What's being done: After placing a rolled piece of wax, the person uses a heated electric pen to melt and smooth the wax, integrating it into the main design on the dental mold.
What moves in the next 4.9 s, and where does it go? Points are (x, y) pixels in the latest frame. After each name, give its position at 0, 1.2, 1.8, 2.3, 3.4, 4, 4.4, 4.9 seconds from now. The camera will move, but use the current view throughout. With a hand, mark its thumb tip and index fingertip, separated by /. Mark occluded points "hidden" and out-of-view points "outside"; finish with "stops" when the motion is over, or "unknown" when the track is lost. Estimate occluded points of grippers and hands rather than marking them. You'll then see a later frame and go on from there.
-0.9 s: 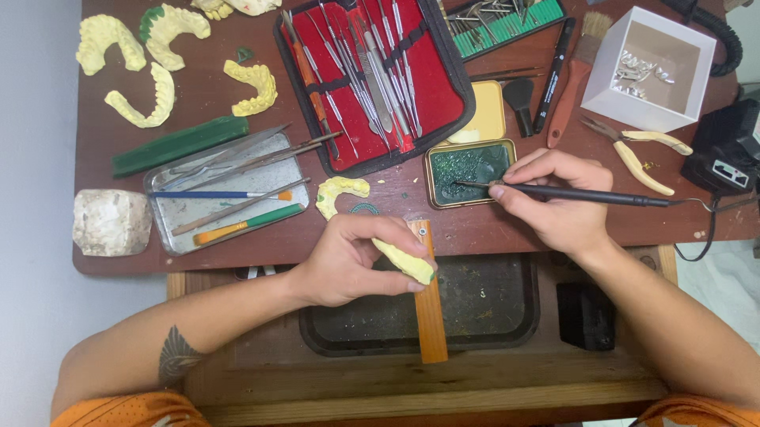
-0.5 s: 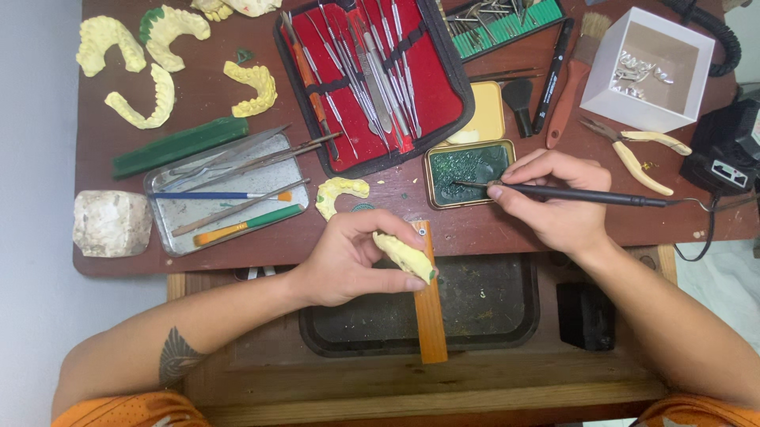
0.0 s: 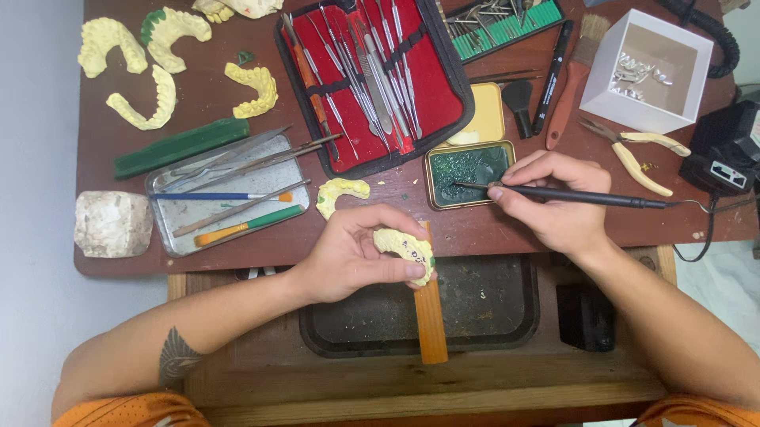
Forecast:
black electric wax pen: (563, 195) (530, 238) stops
right hand: (491, 188)/(505, 184) (485, 268)/(496, 243) stops

